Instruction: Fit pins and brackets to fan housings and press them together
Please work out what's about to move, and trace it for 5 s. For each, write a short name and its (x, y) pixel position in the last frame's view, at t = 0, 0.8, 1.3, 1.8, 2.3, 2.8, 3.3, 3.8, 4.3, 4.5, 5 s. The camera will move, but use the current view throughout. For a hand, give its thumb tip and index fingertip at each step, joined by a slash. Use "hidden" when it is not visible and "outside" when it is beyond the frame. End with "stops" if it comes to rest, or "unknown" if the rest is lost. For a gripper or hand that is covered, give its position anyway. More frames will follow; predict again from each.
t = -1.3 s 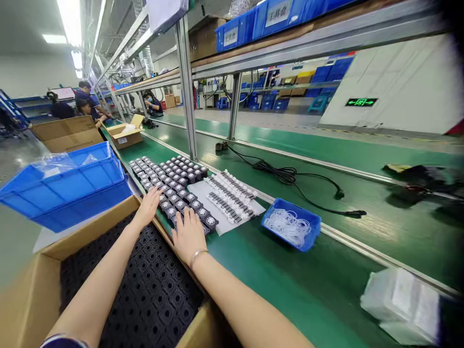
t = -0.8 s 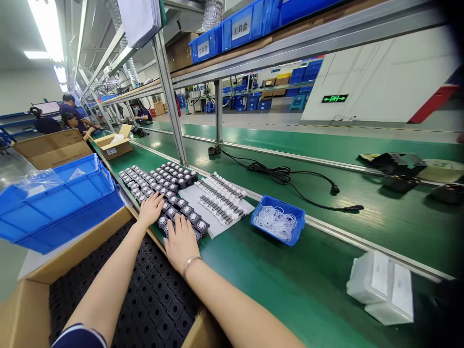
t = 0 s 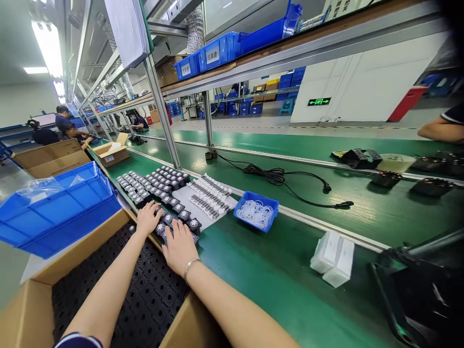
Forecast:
batch of black fan housings: (167, 226) (169, 228) (178, 238) (178, 238) (176, 238) (169, 232) (185, 250) (283, 330) outside outside outside
left hand: (161, 209)/(161, 204) (162, 209)/(161, 205) (163, 209)/(161, 205) (163, 209)/(162, 206) (163, 210)/(162, 206) (163, 213)/(161, 207) (178, 230)/(173, 222) (261, 288)/(242, 264) outside/(353, 314) outside outside
right hand: (162, 245)/(166, 226) (164, 242)/(170, 225) (198, 232)/(187, 219) (194, 224)/(196, 214) (188, 230)/(191, 218) (166, 252)/(167, 233) (191, 285)/(188, 258) outside outside outside outside

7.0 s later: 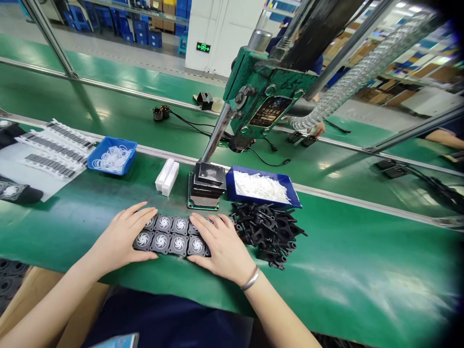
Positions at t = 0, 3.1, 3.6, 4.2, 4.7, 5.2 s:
batch of black fan housings: (173, 235) (171, 239) (172, 239) (174, 236) (176, 237) (185, 233)
black fan housing with white impeller: hidden (59, 211) (113, 216) (114, 223) (96, 214) (96, 214)
left hand: (153, 252)/(156, 213) (61, 215)/(53, 197) (121, 254)/(113, 204) (128, 261)/(135, 209) (186, 268)/(192, 222) (181, 263)/(191, 220)
right hand: (187, 258)/(190, 219) (192, 245)/(185, 217) (192, 249)/(190, 219) (191, 257)/(190, 220) (190, 257)/(190, 219) (260, 183)/(259, 190)

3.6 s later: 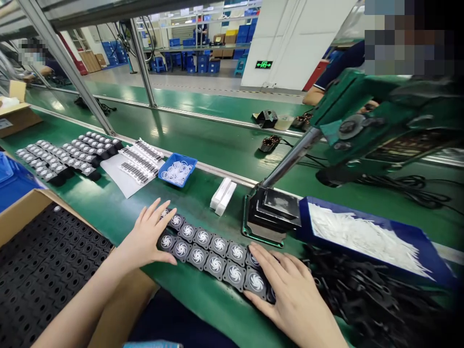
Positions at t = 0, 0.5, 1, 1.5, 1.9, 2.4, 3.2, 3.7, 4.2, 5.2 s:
batch of black fan housings: (225, 263) (227, 261) (227, 261) (241, 263) stops
black fan housing with white impeller: (174, 221) (174, 228) (162, 216) stops
bunch of white plastic pins: hidden hidden hidden hidden hidden hidden (372, 221) (283, 245) (260, 246) (292, 321)
left hand: (177, 260)/(177, 211) (183, 270)/(194, 220) (241, 305)/(252, 252) (239, 297)/(257, 251) outside/(293, 300) outside/(280, 307) (290, 267)/(288, 266) (307, 246)/(303, 249) (258, 221)/(268, 233) (336, 345)/outside
right hand: (250, 284)/(251, 249) (248, 295)/(251, 249) (247, 293)/(250, 248) (365, 229)/(362, 239) (313, 203)/(326, 207) (317, 209)/(340, 228) (353, 218)/(359, 225) (286, 257)/(276, 249) (271, 276)/(264, 252) (304, 321)/(277, 285)

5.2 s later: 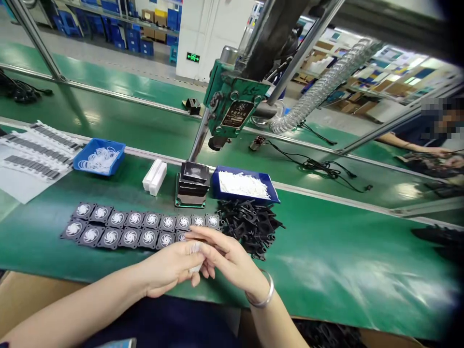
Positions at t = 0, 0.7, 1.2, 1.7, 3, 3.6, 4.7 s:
bunch of white plastic pins: (196, 251) (199, 251) (188, 251) (175, 252) (193, 244) (198, 254) (193, 257)
white plastic pin: hidden hidden hidden (212, 251) hidden (211, 261) hidden
right hand: (202, 247)/(188, 233) (214, 255)/(212, 256) (140, 256)/(129, 246) (224, 238)/(221, 236) (210, 240)/(211, 230) (221, 253)/(221, 260) unknown

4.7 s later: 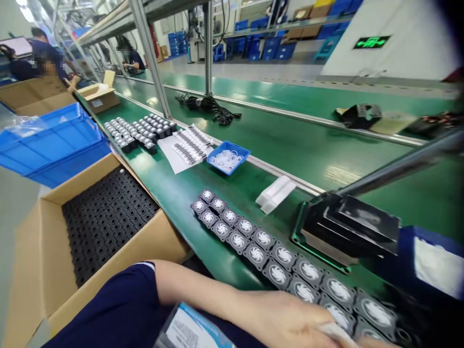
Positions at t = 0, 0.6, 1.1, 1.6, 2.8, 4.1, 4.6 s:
bunch of white plastic pins: (335, 333) (309, 290) (279, 269) (294, 280) (306, 297) (298, 291) (298, 296)
white plastic pin: hidden hidden hidden hidden (378, 334) (359, 290) (328, 269)
left hand: outside (310, 308)/(305, 309) (305, 285)/(295, 301) (320, 298)/(307, 319) (330, 314)/(320, 330) (319, 308)/(315, 322) (318, 310)/(310, 327)

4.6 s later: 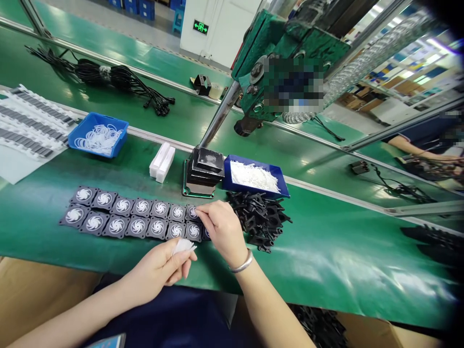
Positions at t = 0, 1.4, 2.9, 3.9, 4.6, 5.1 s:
bunch of white plastic pins: (183, 246) (166, 242) (162, 243) (157, 245) stops
left hand: (192, 249)/(195, 260) (174, 245)/(178, 253) (168, 244)/(174, 253) (164, 246)/(170, 255) (165, 248)/(171, 259) (164, 250)/(167, 265)
right hand: (199, 211)/(197, 212) (202, 230)/(197, 230) (179, 213)/(189, 200) (185, 230)/(178, 229) (179, 231)/(175, 232) (173, 239)/(177, 221)

